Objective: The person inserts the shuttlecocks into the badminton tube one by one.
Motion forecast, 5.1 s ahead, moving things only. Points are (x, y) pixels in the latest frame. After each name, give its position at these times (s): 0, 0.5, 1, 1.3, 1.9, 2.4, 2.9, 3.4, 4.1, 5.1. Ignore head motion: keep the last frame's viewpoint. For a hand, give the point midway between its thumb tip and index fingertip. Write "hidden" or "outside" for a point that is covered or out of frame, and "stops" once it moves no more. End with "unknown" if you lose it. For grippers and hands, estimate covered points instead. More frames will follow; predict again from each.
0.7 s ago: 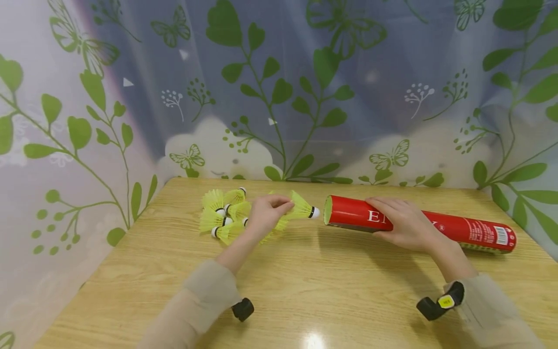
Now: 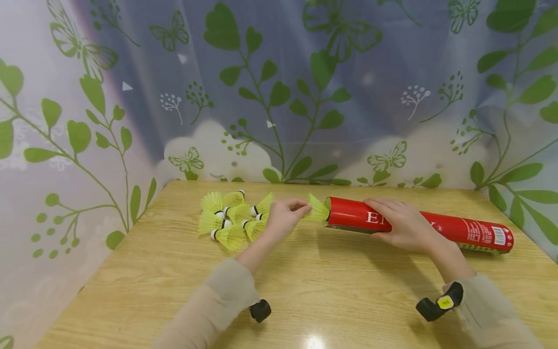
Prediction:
left hand: (310, 205) (316, 207) (319, 210) (321, 209) (327, 211) (329, 211) (329, 214) (329, 215) (296, 210) (228, 207)

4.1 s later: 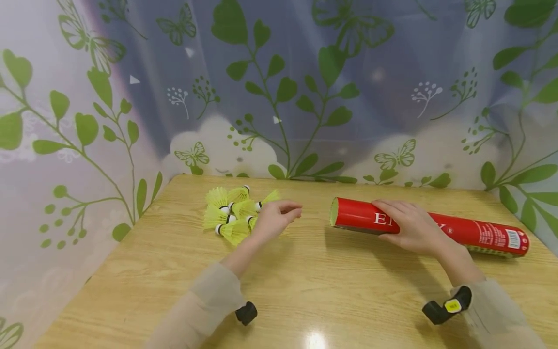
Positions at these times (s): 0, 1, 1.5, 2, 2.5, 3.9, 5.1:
yellow shuttlecock: (214, 218) (214, 218) (214, 218) (214, 218) (215, 217) (238, 201) (298, 208)
left hand: (301, 207) (233, 203) (208, 205) (210, 214) (210, 217) (231, 201) (286, 208)

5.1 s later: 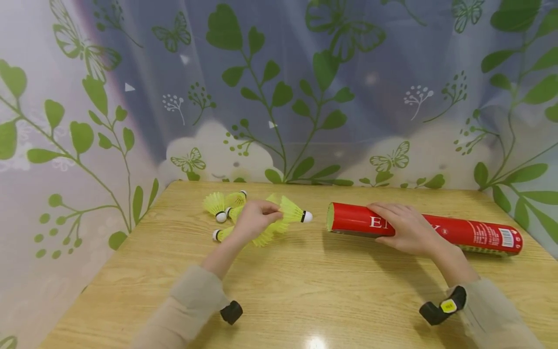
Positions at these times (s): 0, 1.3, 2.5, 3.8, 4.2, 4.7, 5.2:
yellow shuttlecock: (295, 211) (328, 208) (332, 205) hidden hidden hidden hidden
left hand: (283, 211) (320, 210) (332, 214) (312, 208) (290, 208) (260, 208) (239, 216)

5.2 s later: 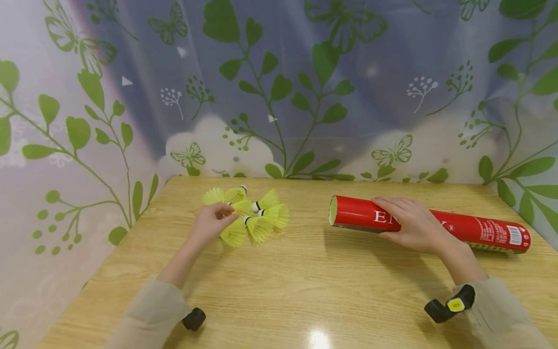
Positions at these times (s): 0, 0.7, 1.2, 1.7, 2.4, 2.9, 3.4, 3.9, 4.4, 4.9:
yellow shuttlecock: (234, 234) (234, 234) (227, 233) (221, 226) (227, 217) (240, 211) (259, 212) (285, 212) (308, 211) (319, 212)
left hand: (239, 212) (236, 221) (228, 219) (220, 213) (219, 204) (232, 201) (252, 197) (275, 197) (296, 198) (308, 199)

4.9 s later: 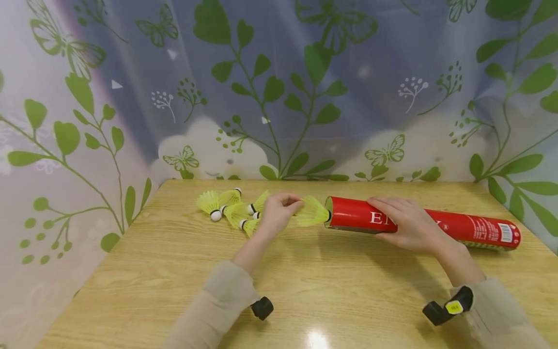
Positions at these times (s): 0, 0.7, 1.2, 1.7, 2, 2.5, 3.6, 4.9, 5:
yellow shuttlecock: (312, 212) (320, 213) (324, 214) (328, 214) (327, 214) (329, 213) hidden hidden hidden
left hand: (303, 200) (315, 203) (319, 207) (324, 208) (325, 208) (327, 208) (323, 208) (258, 214) (258, 216)

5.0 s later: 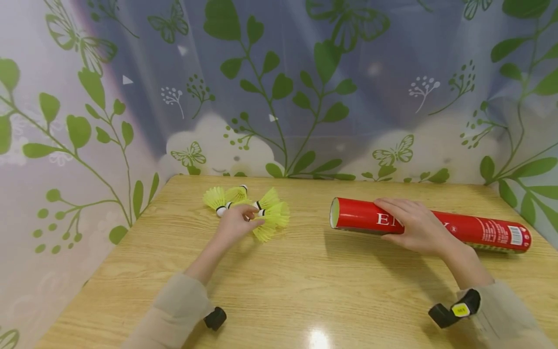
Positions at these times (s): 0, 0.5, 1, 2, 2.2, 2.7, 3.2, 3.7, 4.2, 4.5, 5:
yellow shuttlecock: (263, 230) (265, 229) (259, 228) (263, 226) (271, 225) (288, 219) (305, 215) (320, 215) (325, 215) stops
left hand: (263, 214) (263, 219) (254, 219) (256, 213) (264, 214) (280, 208) (296, 204) (310, 205) (319, 208) (318, 210) (322, 213)

